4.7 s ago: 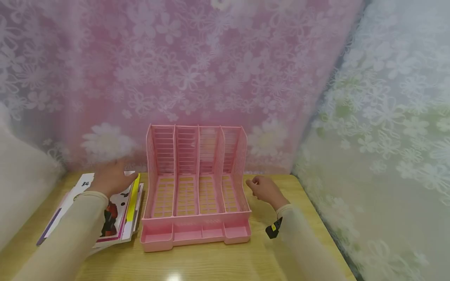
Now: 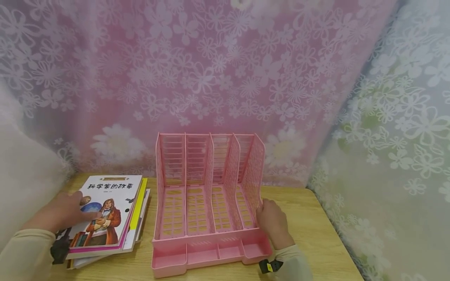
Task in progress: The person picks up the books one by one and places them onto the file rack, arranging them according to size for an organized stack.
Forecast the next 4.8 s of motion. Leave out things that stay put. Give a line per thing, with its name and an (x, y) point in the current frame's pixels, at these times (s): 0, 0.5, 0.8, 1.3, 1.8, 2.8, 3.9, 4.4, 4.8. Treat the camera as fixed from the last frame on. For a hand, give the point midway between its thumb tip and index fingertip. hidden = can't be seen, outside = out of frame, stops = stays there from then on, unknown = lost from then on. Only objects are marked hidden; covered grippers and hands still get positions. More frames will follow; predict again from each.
white book with scientist illustration: (105, 211) (105, 211) (105, 211) (103, 209) (105, 208) (109, 210) (95, 202) (86, 164) (107, 168)

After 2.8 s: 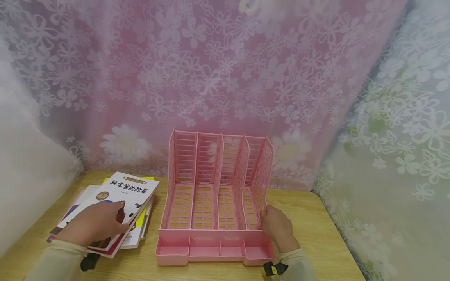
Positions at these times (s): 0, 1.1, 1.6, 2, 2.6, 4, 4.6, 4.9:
white book with scientist illustration: (116, 206) (104, 198) (97, 161) (115, 165) (129, 173) (139, 174) (166, 176) (183, 177)
left hand: (134, 220) (125, 195) (109, 173) (122, 185) (125, 191) (143, 191) (167, 187) (184, 180)

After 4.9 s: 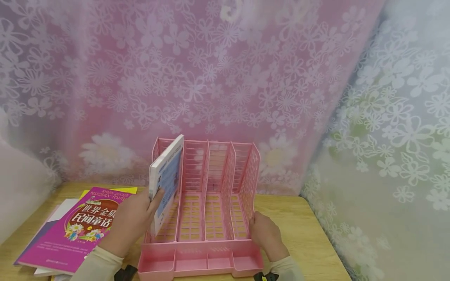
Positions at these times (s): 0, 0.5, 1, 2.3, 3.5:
white book with scientist illustration: (167, 186) (169, 189) (169, 193) (176, 190) (175, 190)
left hand: (168, 189) (174, 196) (174, 208) (183, 194) (129, 227)

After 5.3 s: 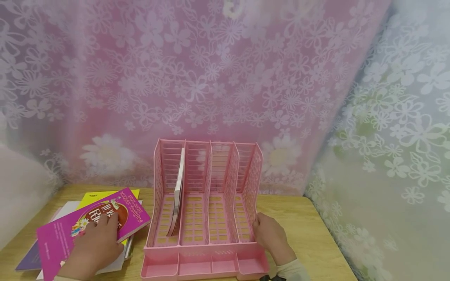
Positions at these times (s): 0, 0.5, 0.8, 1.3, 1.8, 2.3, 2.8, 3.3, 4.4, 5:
magenta fairy tale book: hidden (89, 229) (89, 230) (86, 228) (106, 198) (104, 187) (93, 190) (105, 186) (147, 191) (158, 190)

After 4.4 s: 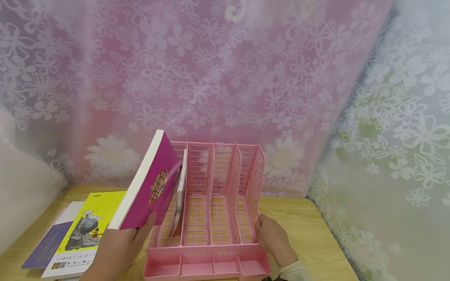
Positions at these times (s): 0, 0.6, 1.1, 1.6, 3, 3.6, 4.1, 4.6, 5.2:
magenta fairy tale book: (149, 191) (161, 190) (170, 190) (172, 192) stops
left hand: (160, 206) (169, 209) (176, 207) (179, 212) (179, 202) (179, 200) (180, 200) (178, 200) (162, 205)

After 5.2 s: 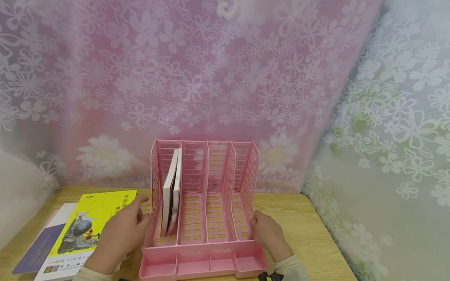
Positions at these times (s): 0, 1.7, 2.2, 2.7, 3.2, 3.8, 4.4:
yellow and white book: (90, 230) (91, 231) (91, 231) (91, 225) (91, 225) (88, 223) (88, 221)
left hand: (157, 205) (130, 232) (125, 238) (121, 234) (121, 234) (115, 220) (119, 222)

